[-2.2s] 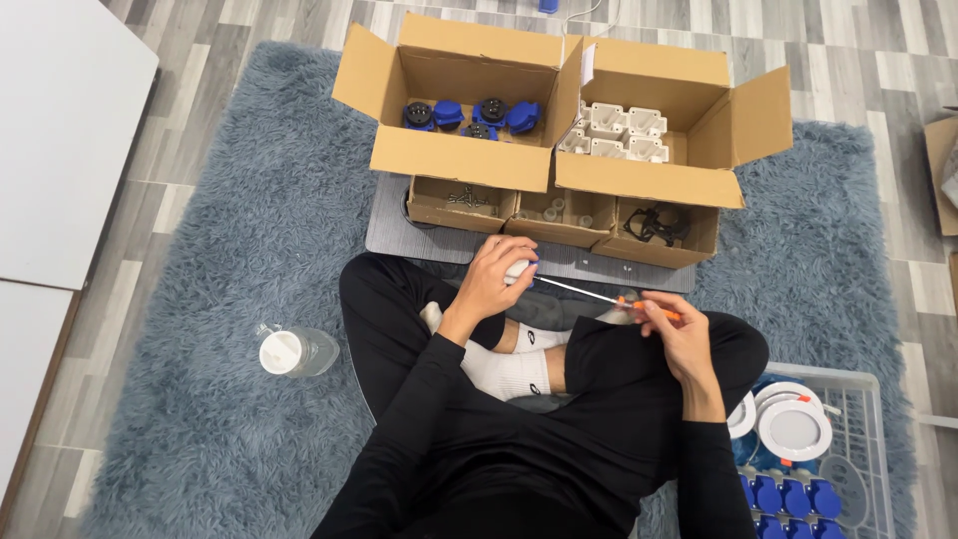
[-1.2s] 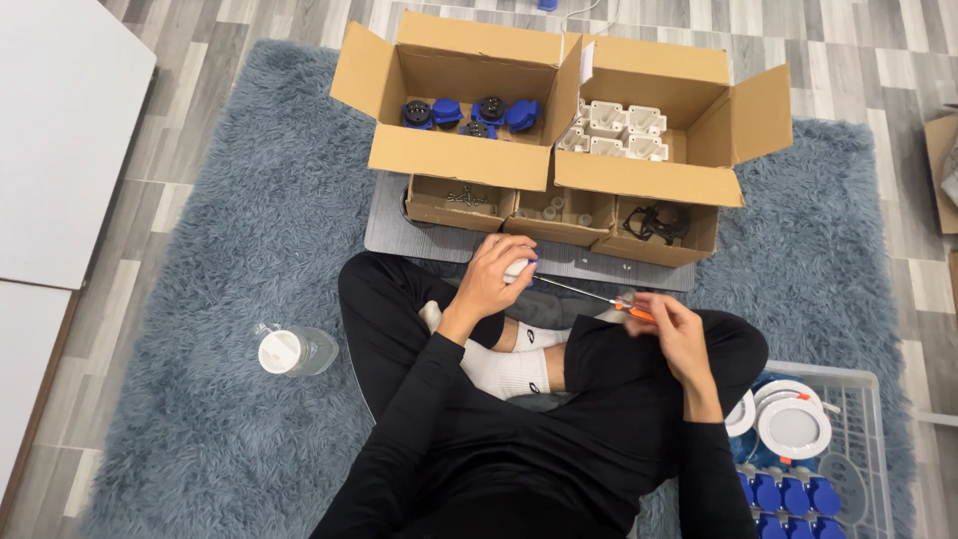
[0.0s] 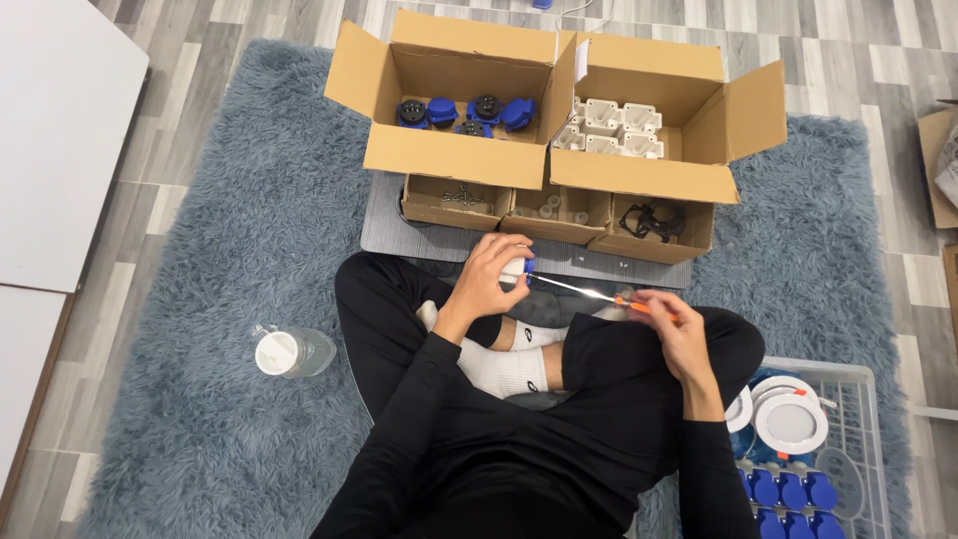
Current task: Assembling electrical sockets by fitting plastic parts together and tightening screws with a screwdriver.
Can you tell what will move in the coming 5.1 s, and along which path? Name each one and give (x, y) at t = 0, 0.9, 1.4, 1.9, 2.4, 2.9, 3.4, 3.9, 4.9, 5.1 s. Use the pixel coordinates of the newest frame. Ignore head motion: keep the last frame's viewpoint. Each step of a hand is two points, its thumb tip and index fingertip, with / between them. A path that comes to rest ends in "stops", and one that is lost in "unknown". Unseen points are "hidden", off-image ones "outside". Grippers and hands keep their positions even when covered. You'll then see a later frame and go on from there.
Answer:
left hand: (525, 278)/(532, 257) (525, 279)/(531, 257) (527, 277)/(530, 257) (541, 276)/(541, 265) (504, 227)/(500, 219) (514, 259)/(517, 246) (520, 280)/(528, 240) (523, 285)/(530, 267) (532, 275)/(532, 265) (532, 275)/(533, 266)

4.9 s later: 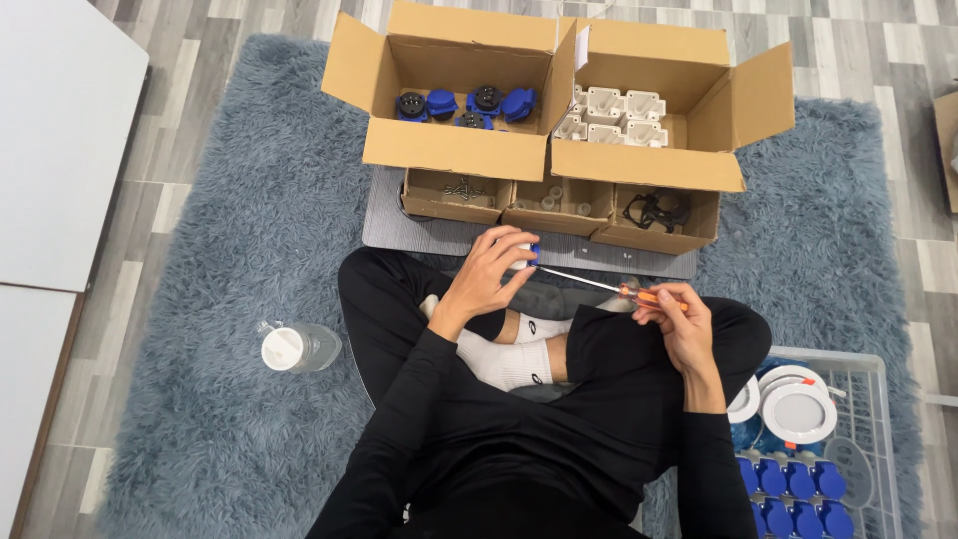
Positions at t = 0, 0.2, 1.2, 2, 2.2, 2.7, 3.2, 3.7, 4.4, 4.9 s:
left hand: (535, 268)/(534, 258) (535, 268)/(535, 259) (534, 268)/(535, 263) (535, 267)/(537, 262) (535, 268)/(537, 262) (526, 273)/(535, 261) (525, 274)/(535, 262) (525, 275)/(535, 263) (537, 266)/(545, 260) (477, 204)/(476, 205)
right hand: (665, 291)/(654, 285) (666, 291)/(654, 284) (643, 305)/(642, 292) (638, 307)/(643, 289) (658, 287)/(640, 284) (639, 302)/(642, 285) (639, 304)/(648, 286) (642, 301)/(645, 288) (663, 302)/(660, 293) (668, 303)/(664, 293)

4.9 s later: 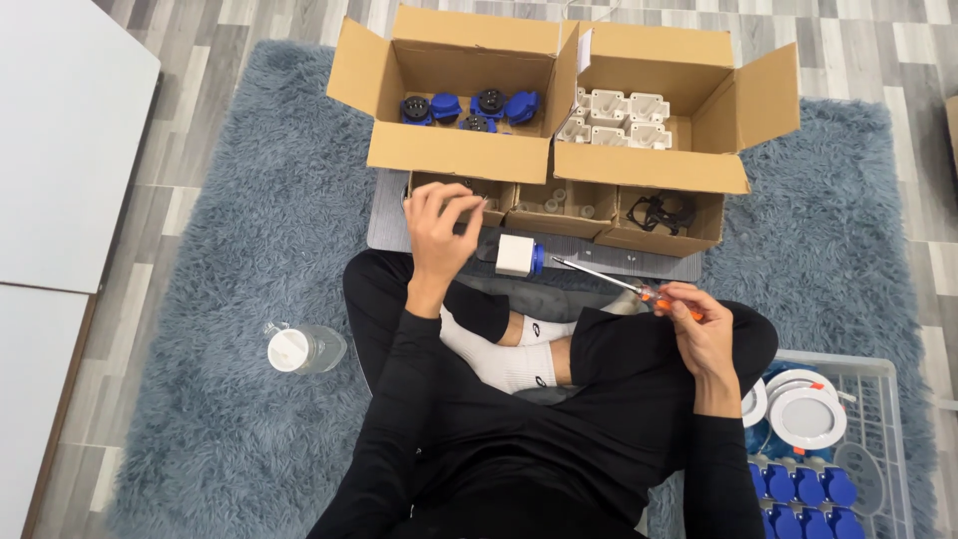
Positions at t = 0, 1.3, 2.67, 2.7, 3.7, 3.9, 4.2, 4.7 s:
orange-handled screwdriver: (636, 289) (629, 288) (615, 286) (615, 286) (615, 287) (616, 287) (616, 286) (624, 286)
left hand: (481, 201)/(480, 202) (539, 273)/(538, 261) (534, 272)/(542, 267) (533, 273)/(542, 268) (530, 276)/(536, 269) (531, 275)/(537, 268) (533, 274)/(538, 268) (537, 265)/(541, 264)
right hand: (674, 300)/(670, 290) (679, 293)/(669, 285) (655, 296)/(648, 285) (661, 290)/(647, 283) (652, 301)/(651, 291) (655, 302)/(652, 293) (654, 302)/(653, 293) (663, 304)/(663, 293)

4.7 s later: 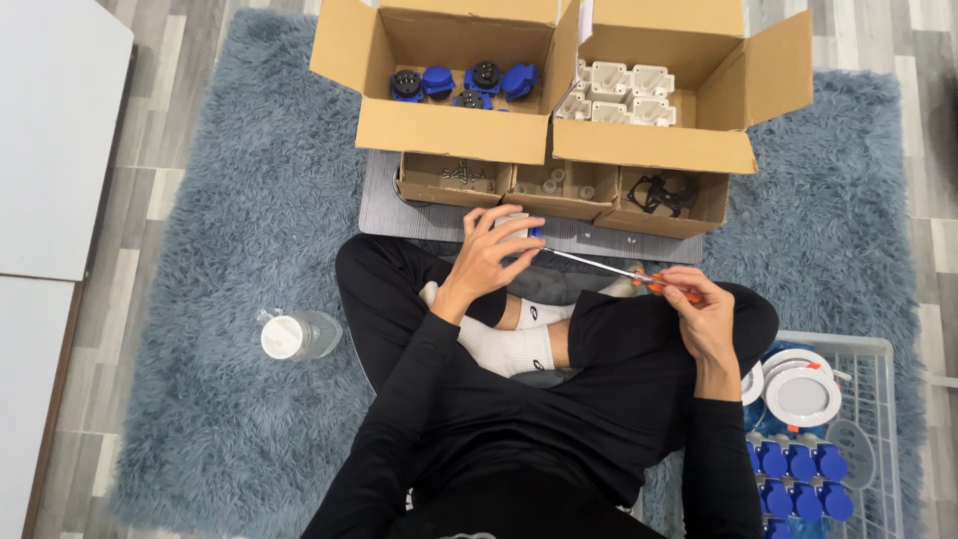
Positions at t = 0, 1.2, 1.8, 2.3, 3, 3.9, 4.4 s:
orange-handled screwdriver: (630, 275) (540, 297) (535, 299) (536, 289) stops
blue socket cover with black insert: (536, 234) (532, 233) (526, 237) (522, 233) (549, 302) (508, 283) (498, 276)
black rubber gasket: hidden hidden hidden hidden (563, 299) (713, 194) hidden
left hand: (537, 248)/(541, 246) (518, 256)/(543, 233) (531, 263)/(540, 227) (534, 253)/(539, 223) (564, 328)/(557, 296) (519, 305)/(501, 269) (480, 267)/(496, 253)
right hand: (666, 286)/(667, 274) (544, 329)/(539, 311) (534, 335)/(532, 322) (547, 307)/(543, 297) (571, 287)/(562, 277) (730, 204)/(732, 194) (544, 314)/(548, 291)

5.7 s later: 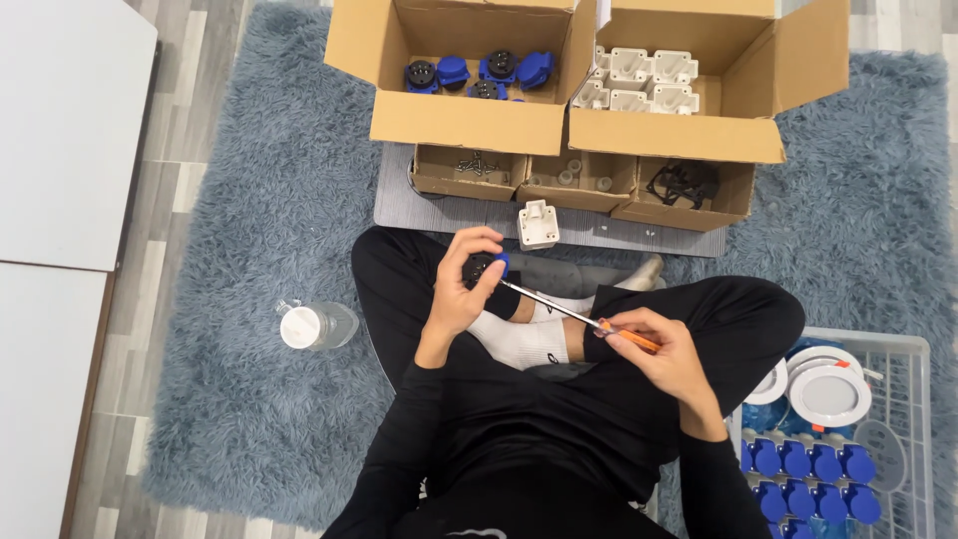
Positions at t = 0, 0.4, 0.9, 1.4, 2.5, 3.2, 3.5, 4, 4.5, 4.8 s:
orange-handled screwdriver: (590, 322) (591, 324) (581, 328) (569, 325) (560, 329) (563, 328) (558, 334) (564, 328) (569, 329) (568, 343)
left hand: (504, 261)/(502, 248) (512, 266)/(508, 261) (511, 261)/(507, 269) (500, 250)/(500, 266) (496, 245)/(491, 259) (495, 243)/(490, 256) (501, 246)/(497, 259) (503, 246)/(492, 261) (504, 245)/(493, 259) (505, 244)/(500, 260)
right hand: (607, 339)/(606, 320) (600, 334)/(601, 319) (601, 339)/(587, 333) (576, 344)/(578, 324) (566, 348)/(566, 328) (572, 346)/(570, 325) (578, 343)/(558, 339) (570, 342)/(573, 320) (564, 338)/(568, 317) (573, 337)/(563, 353)

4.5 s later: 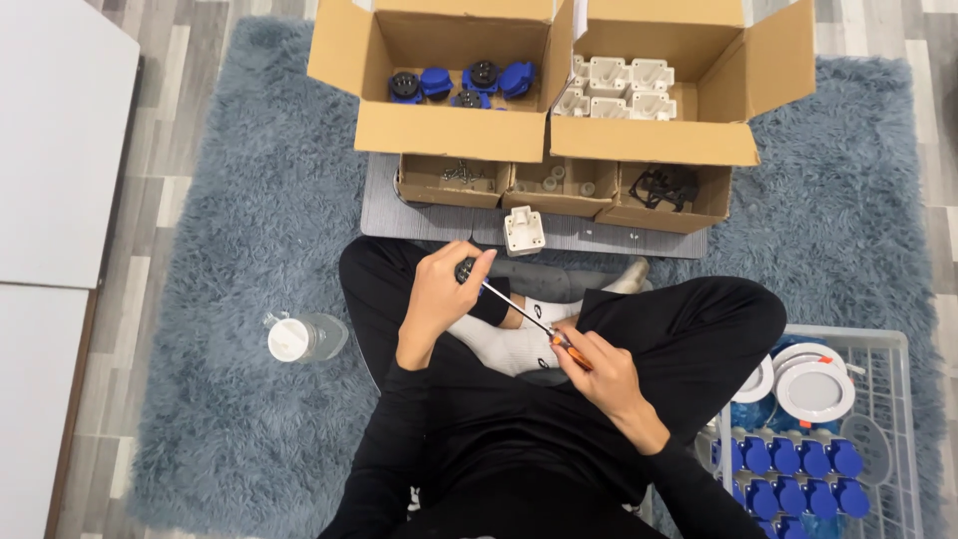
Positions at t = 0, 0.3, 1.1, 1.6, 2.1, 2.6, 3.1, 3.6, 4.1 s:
right hand: (555, 345)/(558, 325) (564, 344)/(555, 360) (558, 343)/(560, 322) (565, 345)/(551, 336) (555, 348)/(557, 326) (550, 356)/(551, 336) stops

